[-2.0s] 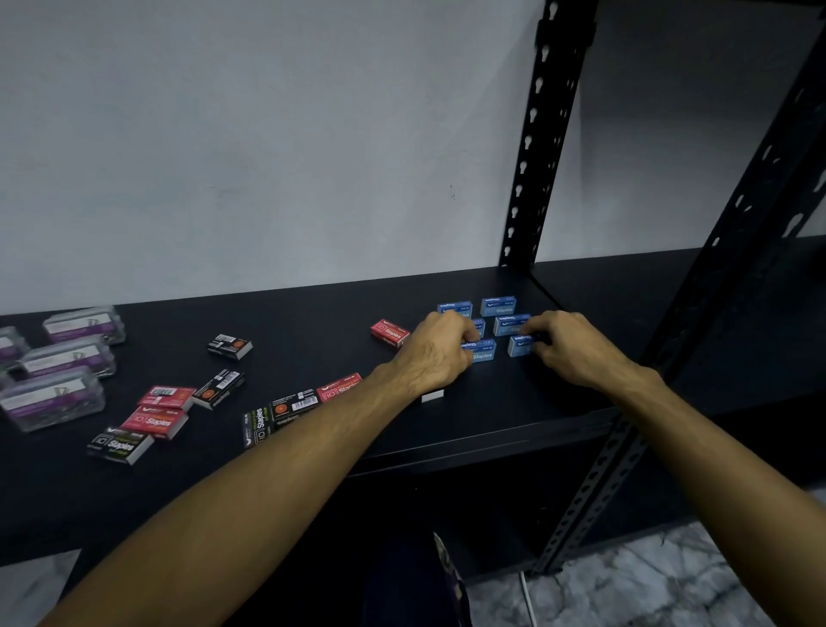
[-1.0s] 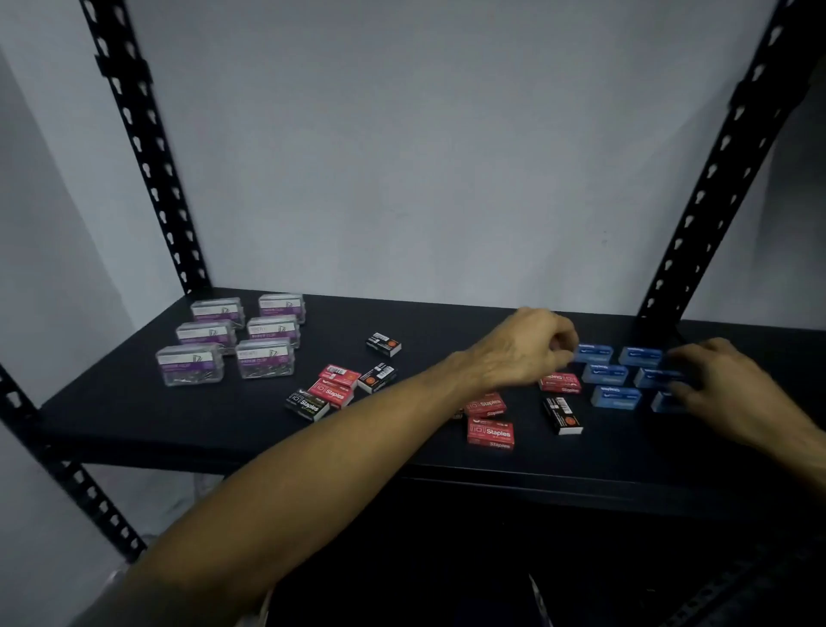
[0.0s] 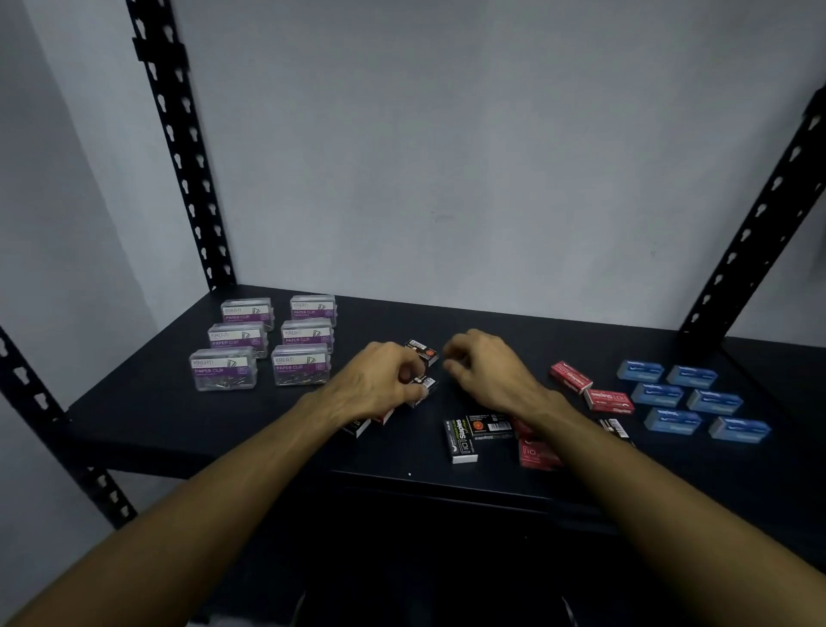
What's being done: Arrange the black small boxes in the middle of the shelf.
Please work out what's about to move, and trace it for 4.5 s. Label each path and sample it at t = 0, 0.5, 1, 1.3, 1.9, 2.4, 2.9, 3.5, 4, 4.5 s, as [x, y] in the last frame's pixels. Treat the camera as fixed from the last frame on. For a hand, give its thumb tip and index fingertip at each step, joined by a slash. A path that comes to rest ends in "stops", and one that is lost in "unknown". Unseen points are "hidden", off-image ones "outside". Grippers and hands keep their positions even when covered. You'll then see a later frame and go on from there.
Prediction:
black staple box: [422, 352] [421, 351] [460, 371] [464, 373] [470, 368] [469, 368] [485, 367] [489, 368] [466, 361] [447, 348]
black staple box: [421, 388] [424, 385] [431, 378] [426, 378] [426, 378] [426, 377] [427, 375] [429, 374] [422, 355] [406, 345]
left hand: [427, 388]/[423, 373] [433, 399]/[426, 377] [421, 377]/[430, 371] [422, 368]/[428, 362] [425, 375]/[432, 358] [422, 375]/[431, 365] [423, 373]/[431, 364] [424, 371]/[432, 361] [416, 351]/[423, 348] [394, 340]/[404, 337]
right hand: [445, 362]/[443, 358] [425, 363]/[429, 358] [470, 374]/[465, 368] [476, 372]/[469, 370] [480, 361]/[472, 349] [477, 374]/[471, 363] [487, 362]/[473, 343] [495, 380]/[490, 374] [477, 360]/[465, 359] [463, 351]/[448, 349]

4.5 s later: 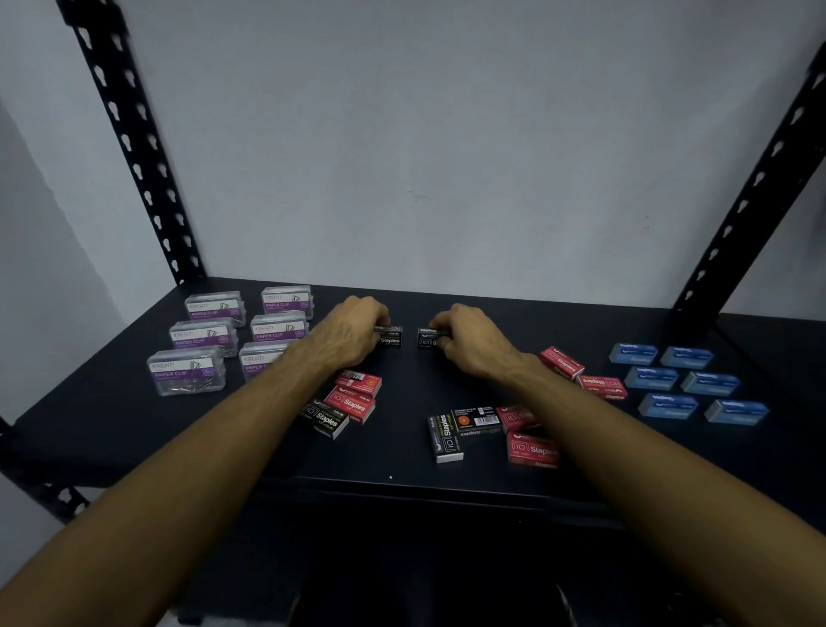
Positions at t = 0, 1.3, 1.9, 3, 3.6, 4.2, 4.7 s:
red staple box: [561, 362] [561, 362] [557, 366] [546, 367] [539, 368] [536, 366] [532, 363]
red staple box: [603, 387] [603, 387] [610, 386] [614, 384] [609, 384] [607, 375] [591, 367]
left hand: [375, 331]/[385, 328] [561, 355]/[564, 335] [560, 370]/[555, 356] [532, 365]/[549, 356] [536, 369]/[545, 357] [531, 367]/[538, 359] [528, 364]/[534, 356]
right hand: [448, 340]/[432, 338] [627, 364]/[607, 349] [603, 378]/[589, 359] [595, 385]/[599, 368] [601, 386]/[593, 363] [601, 375]/[594, 363] [576, 368]/[573, 356]

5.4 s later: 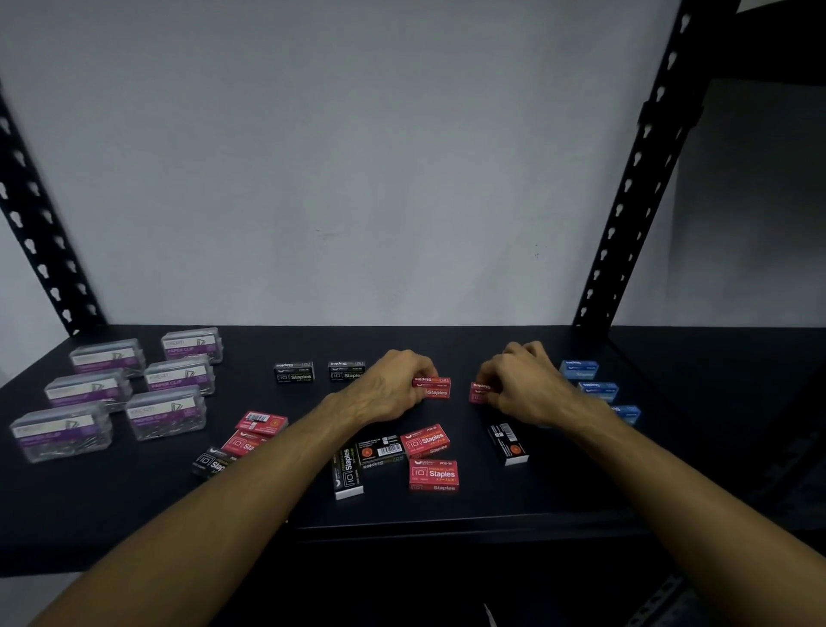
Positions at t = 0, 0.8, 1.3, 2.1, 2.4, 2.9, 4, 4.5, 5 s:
black staple box: [347, 473] [347, 473] [347, 473] [347, 473] [347, 473] [344, 471] [329, 447] stops
black staple box: [381, 451] [381, 451] [381, 451] [381, 451] [381, 451] [382, 451] [378, 435] stops
red staple box: [432, 387] [435, 370] [428, 373] stops
red staple box: [481, 393] [472, 372] stops
left hand: [429, 388]/[437, 377] [427, 372]/[433, 363] [429, 375]/[435, 336] [350, 379]/[354, 358] [341, 424]/[340, 404] [356, 474]/[345, 451] [324, 434]/[344, 420] [335, 435]/[346, 426] [324, 453]/[352, 426]
right hand: [479, 387]/[476, 381] [475, 362]/[471, 363] [473, 366]/[467, 340] [411, 376]/[411, 356] [379, 436]/[371, 408] [378, 460]/[369, 431] [385, 424]/[374, 420] [387, 425]/[377, 413] [395, 438]/[379, 414]

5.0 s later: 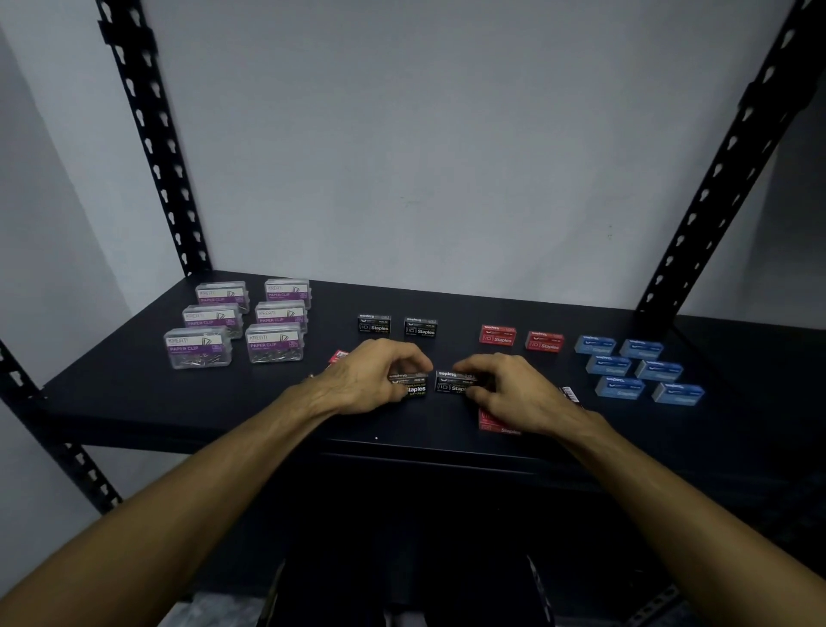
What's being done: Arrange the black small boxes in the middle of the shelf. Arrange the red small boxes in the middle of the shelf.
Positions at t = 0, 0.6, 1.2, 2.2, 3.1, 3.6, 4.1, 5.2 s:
black staple box: [408, 384] [408, 387] [407, 389] [376, 332] [372, 340] stops
black staple box: [453, 383] [454, 382] [454, 384] [423, 336] [412, 341] [421, 343] stops
left hand: [405, 390]/[431, 370] [402, 395]/[424, 368] [401, 393]/[417, 367] [374, 329]/[381, 319] [371, 336]/[376, 322] [435, 323]/[438, 317] [471, 355]/[474, 346] [496, 398]/[496, 382]
right hand: [467, 386]/[452, 364] [479, 388]/[456, 362] [475, 392]/[456, 363] [433, 337]/[428, 331] [425, 338]/[421, 320] [504, 328]/[502, 319] [554, 372]/[554, 366] [514, 433]/[521, 409]

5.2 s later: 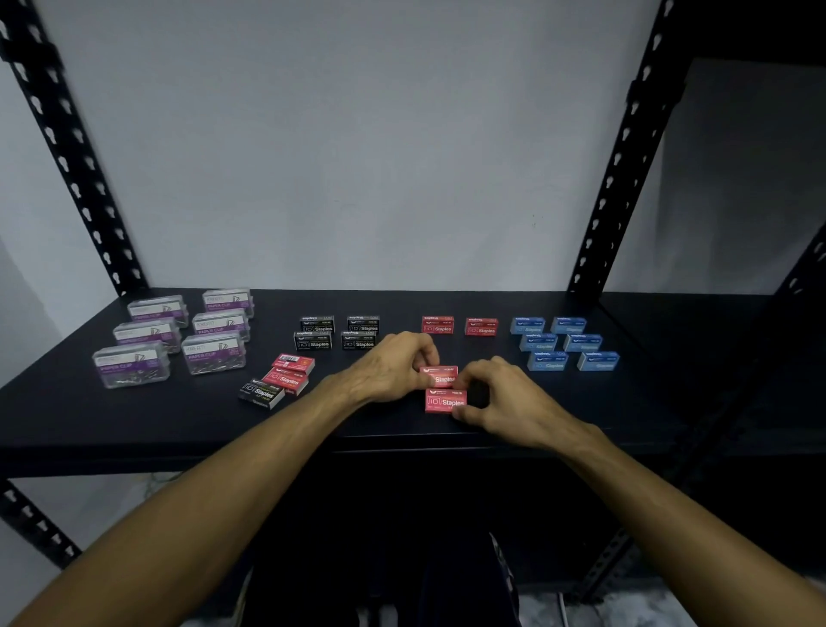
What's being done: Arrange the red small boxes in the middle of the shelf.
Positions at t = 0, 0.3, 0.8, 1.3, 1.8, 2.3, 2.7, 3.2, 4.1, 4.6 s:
red staple box: [439, 376] [428, 374] [427, 362] [442, 338] stops
red staple box: [445, 401] [447, 404] [467, 371] [485, 337] stops
left hand: [435, 382]/[434, 367] [420, 378]/[430, 365] [426, 364]/[429, 357] [438, 339]/[439, 331] [436, 338]/[440, 335] [436, 339]/[442, 326] [439, 339]/[441, 311] [383, 346]/[388, 329] [275, 376]/[279, 367] [280, 370]/[279, 367]
right hand: [450, 412]/[456, 389] [454, 415]/[456, 392] [474, 374]/[469, 366] [498, 332]/[496, 331] [492, 334]/[489, 332] [489, 335]/[485, 329] [489, 331]/[486, 315] [446, 346]/[448, 341] [296, 359]/[289, 353] [303, 369]/[304, 363]

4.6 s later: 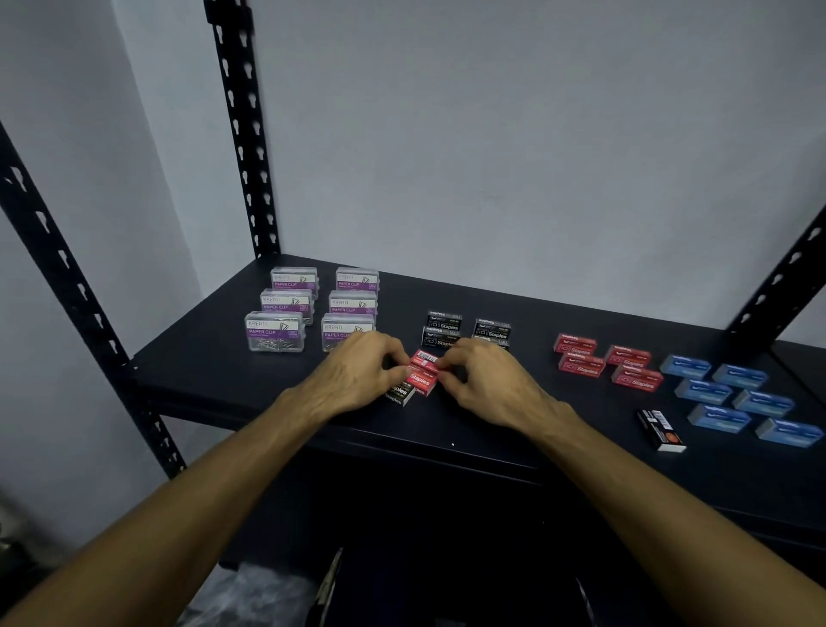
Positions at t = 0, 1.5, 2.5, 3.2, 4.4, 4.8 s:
red staple box: [427, 362] [469, 366] [481, 369] [472, 368] [558, 365] [631, 382]
red staple box: [419, 380] [419, 379] [421, 374] [422, 372] [481, 363] [567, 371]
left hand: [413, 366]/[409, 362] [418, 376]/[419, 365] [419, 377]/[425, 364] [420, 375]/[424, 364] [481, 366]/[482, 358] [563, 373]/[568, 361]
right hand: [436, 369]/[433, 362] [486, 369]/[472, 348] [498, 372]/[486, 354] [470, 379]/[476, 379] [572, 374]/[570, 369] [659, 384]/[641, 383]

